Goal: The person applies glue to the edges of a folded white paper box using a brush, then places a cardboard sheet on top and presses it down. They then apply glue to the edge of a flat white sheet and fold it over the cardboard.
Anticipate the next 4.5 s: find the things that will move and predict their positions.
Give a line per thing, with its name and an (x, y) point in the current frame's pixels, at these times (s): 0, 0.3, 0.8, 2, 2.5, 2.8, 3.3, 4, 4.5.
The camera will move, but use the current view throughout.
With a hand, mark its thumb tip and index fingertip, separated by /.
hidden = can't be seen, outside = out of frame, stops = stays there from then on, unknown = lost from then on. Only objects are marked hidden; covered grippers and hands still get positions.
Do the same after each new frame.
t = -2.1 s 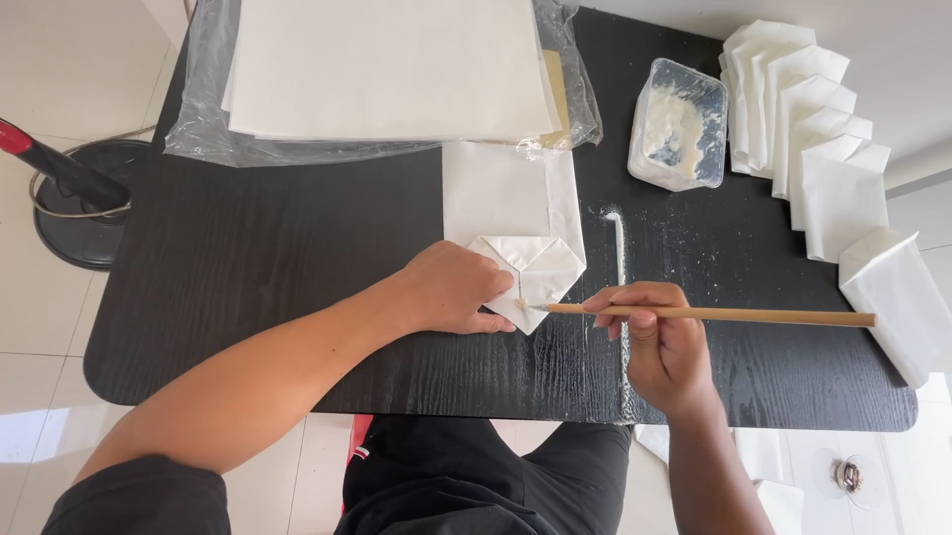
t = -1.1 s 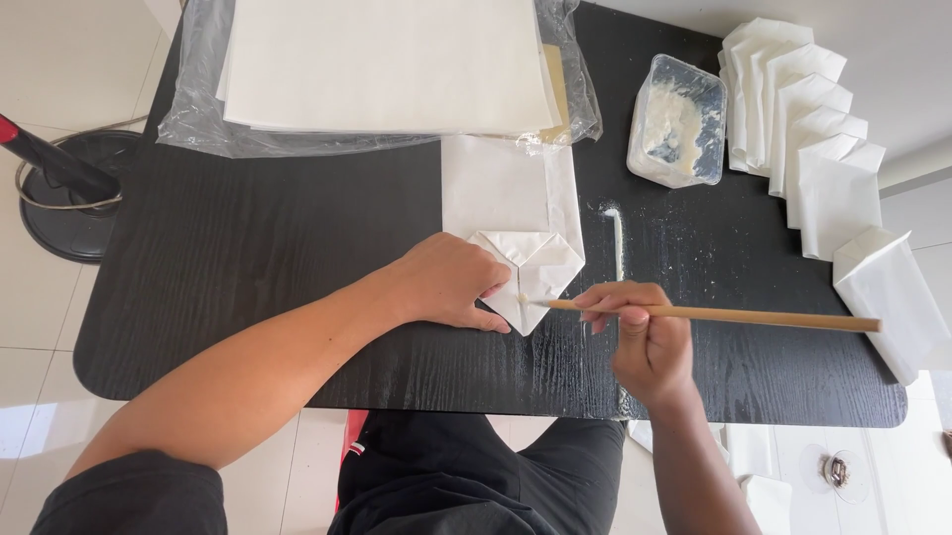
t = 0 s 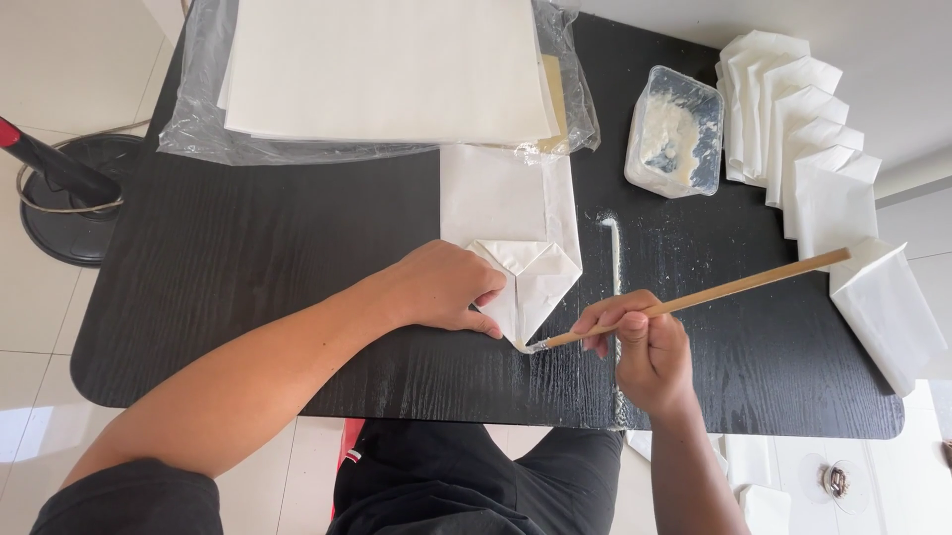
long wooden glue brush: (686, 302) (728, 300) (730, 297) (730, 351) (709, 335) (674, 334) (669, 326) (663, 307) (668, 313)
left hand: (497, 336)/(469, 308) (496, 337)/(469, 308) (494, 336)/(468, 308) (493, 320)/(472, 308) (486, 310)/(472, 306) (476, 302)/(474, 302) (468, 289)/(464, 289) stops
right hand: (639, 314)/(602, 328) (680, 293)/(648, 300) (666, 285)/(645, 299) (659, 346)/(620, 345) (649, 338)/(612, 350) (621, 324)/(594, 336) (615, 315)/(584, 329) (608, 309)/(583, 326) (610, 308)/(585, 323)

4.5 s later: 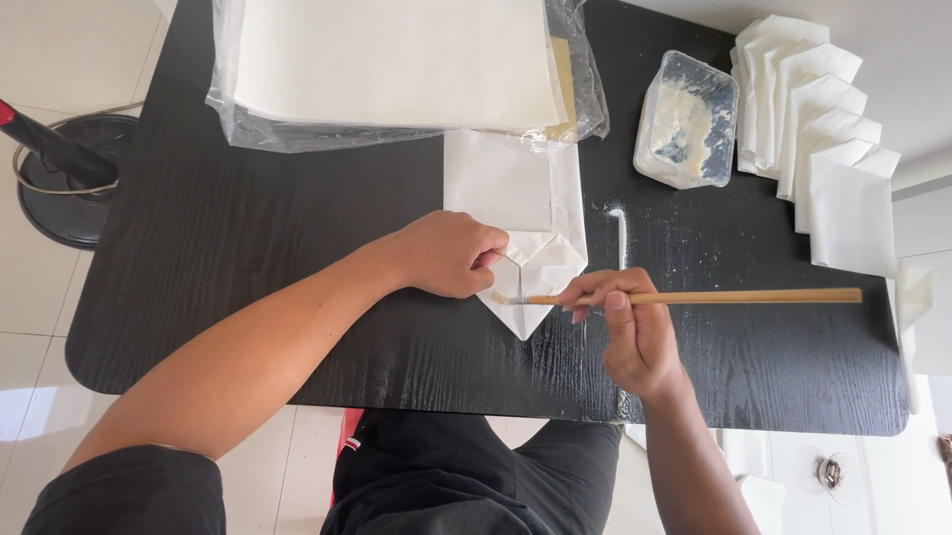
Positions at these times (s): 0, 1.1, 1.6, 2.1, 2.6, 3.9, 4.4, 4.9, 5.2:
long wooden glue brush: (678, 297) (724, 283) (731, 274) (735, 269) (734, 266) (707, 344) (707, 351) (695, 324) (679, 318)
right hand: (619, 292)/(593, 307) (655, 281)/(623, 298) (665, 274)/(633, 291) (673, 268)/(640, 287) (671, 266)/(640, 286) (618, 322)/(602, 334) (613, 318)/(602, 326) (639, 315)/(602, 320) (622, 310)/(593, 323)

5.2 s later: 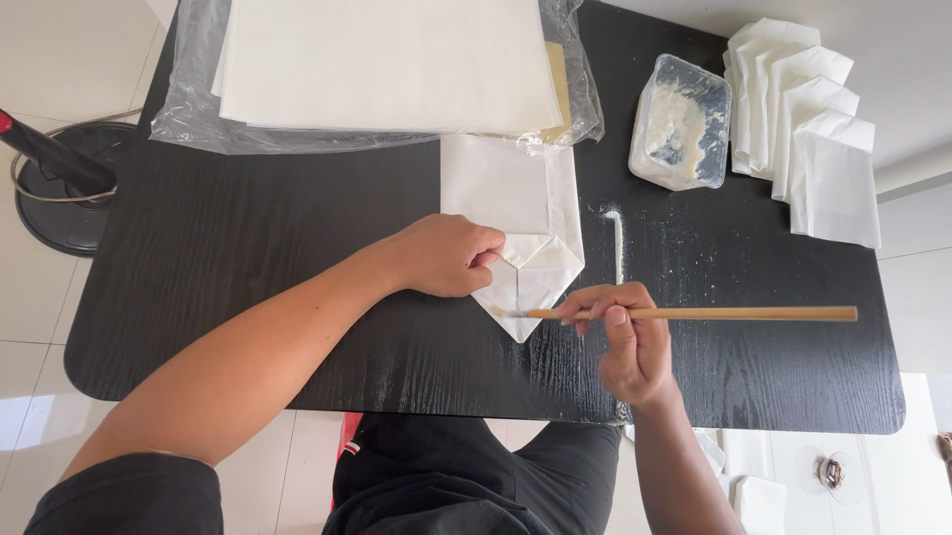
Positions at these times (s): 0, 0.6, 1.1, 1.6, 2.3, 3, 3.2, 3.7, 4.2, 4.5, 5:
long wooden glue brush: (677, 314) (695, 329) (716, 303) (675, 287) (743, 294) (739, 296) (694, 294) (714, 303) (728, 315) (730, 315) (806, 288)
left hand: (474, 273)/(469, 274) (475, 272)/(470, 273) (475, 273)/(470, 274) (478, 271)/(471, 271) (477, 270)/(472, 270) (476, 270)/(471, 271) (477, 272)/(472, 272) (477, 272)/(473, 271) (476, 271)/(471, 271) (476, 271)/(471, 272) (494, 322)/(477, 271)
right hand: (621, 306)/(591, 320) (625, 306)/(601, 316) (663, 296)/(626, 306) (630, 284)/(603, 293) (677, 289)/(652, 297) (672, 290)/(650, 303) (632, 291)/(611, 305) (650, 301)/(623, 310) (666, 307)/(641, 320) (671, 308)/(648, 321) (772, 263)/(753, 274)

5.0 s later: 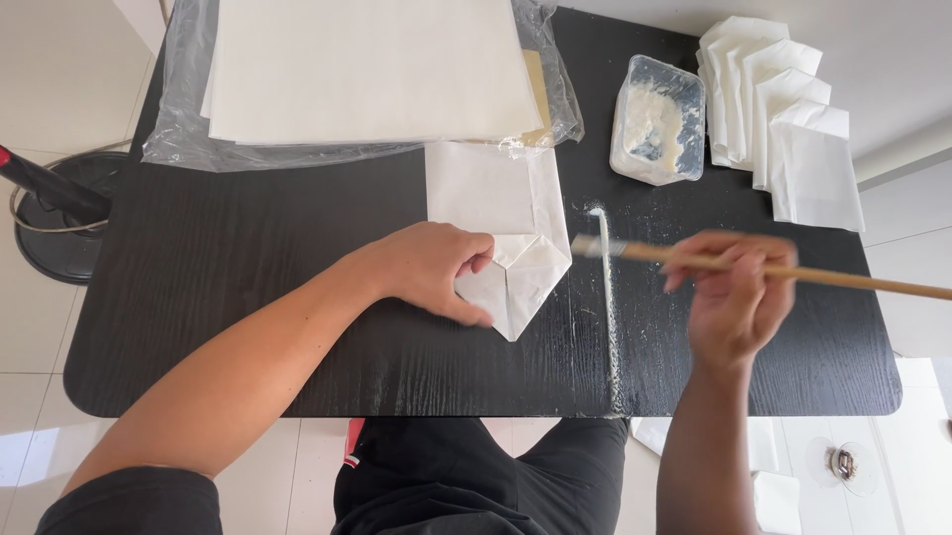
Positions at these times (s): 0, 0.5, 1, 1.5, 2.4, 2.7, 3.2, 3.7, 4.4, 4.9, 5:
long wooden glue brush: (766, 270) (736, 163) (684, 199) stops
folded white paper bag: (498, 230) (502, 223) (498, 214) (493, 212) (489, 212) (491, 215) (492, 217) (479, 230) (465, 266) stops
yellow cardboard template: (537, 98) (537, 98) (537, 98) (537, 98) (537, 98) (537, 98) (537, 98) (537, 98) (485, 173) stops
left hand: (483, 326)/(465, 277) (473, 312)/(508, 259) (490, 312)/(510, 250) (485, 286)/(514, 240) (489, 280)/(497, 228) (489, 276)/(491, 218) (497, 260)/(488, 241) (477, 313)/(487, 266) (486, 383)/(477, 307) (464, 362)/(474, 317) (462, 361)/(474, 317)
right hand: (746, 252)/(728, 264) (702, 137)/(695, 138) (687, 217)/(684, 149) (846, 201)/(890, 156) (511, 327)/(509, 219) (501, 309)/(510, 230) (502, 274)/(513, 243) (506, 323)/(495, 291) (452, 179)/(452, 148) (458, 177)/(456, 151) (460, 174)/(453, 152)

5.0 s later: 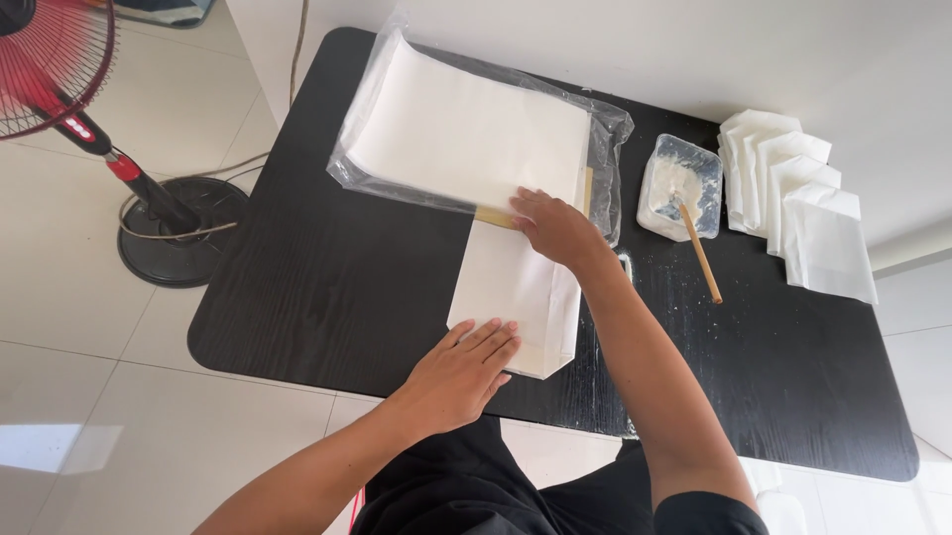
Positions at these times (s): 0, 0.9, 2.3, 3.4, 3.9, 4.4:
folded white paper bag: (516, 297) (551, 359) (509, 399) (463, 363) (368, 392) (650, 426)
yellow cardboard template: (530, 223) (529, 248) (540, 330) (563, 304) (561, 343) (582, 329)
left hand: (505, 378)/(518, 341) (529, 445)/(537, 407) (483, 418)/(464, 416) (443, 380)/(439, 376) (254, 398)/(250, 399) (554, 392)/(543, 395)
right hand: (514, 220)/(509, 201) (551, 208)/(578, 216) (561, 331)/(586, 268) (642, 266)/(650, 273) (590, 250)/(601, 257) (658, 393)/(637, 370)

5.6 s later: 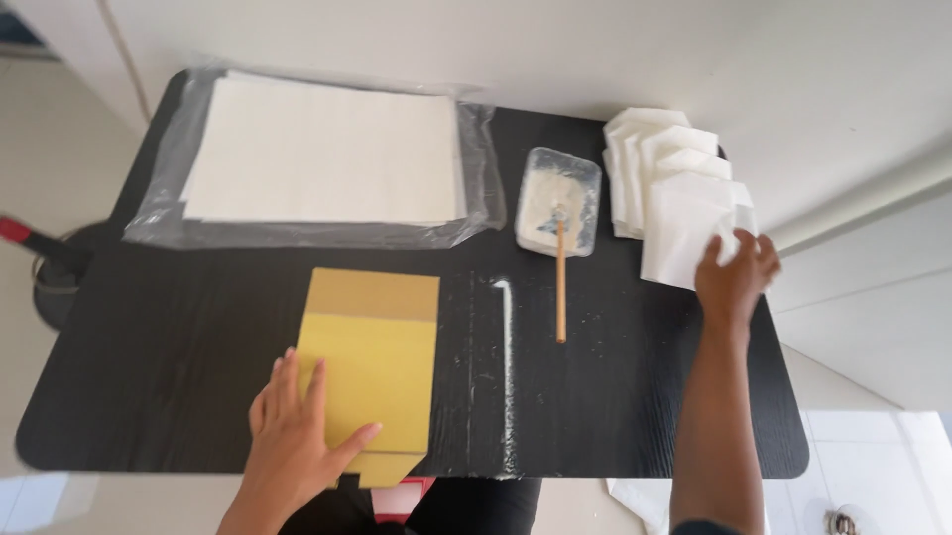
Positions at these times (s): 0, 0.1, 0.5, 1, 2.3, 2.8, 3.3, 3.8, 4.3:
folded white paper bag: (690, 230) (686, 231) (666, 262) stops
yellow cardboard template: (367, 372) (366, 369) (379, 379) (380, 405) (403, 325) (403, 325) (404, 323) (405, 322) (400, 342)
flat white paper sheet: (327, 150) (327, 150) (327, 150) (327, 150) (327, 150) (327, 150) (331, 165) (339, 163) (305, 297)
left hand: (376, 428)/(323, 360) (368, 421)/(313, 356) (369, 428)/(323, 366) (298, 435)/(296, 381) (402, 343)/(371, 285) (378, 228)/(368, 218) (371, 228)/(386, 207) (365, 206)/(366, 211) (295, 360)/(285, 375)
right hand: (718, 241)/(733, 235) (716, 271)/(712, 268) (448, 428)/(462, 390) (430, 450)/(465, 395) (399, 404)/(438, 365) (405, 398)/(441, 354) (403, 396)/(441, 356) (406, 396)/(442, 359) (421, 425)/(431, 397)

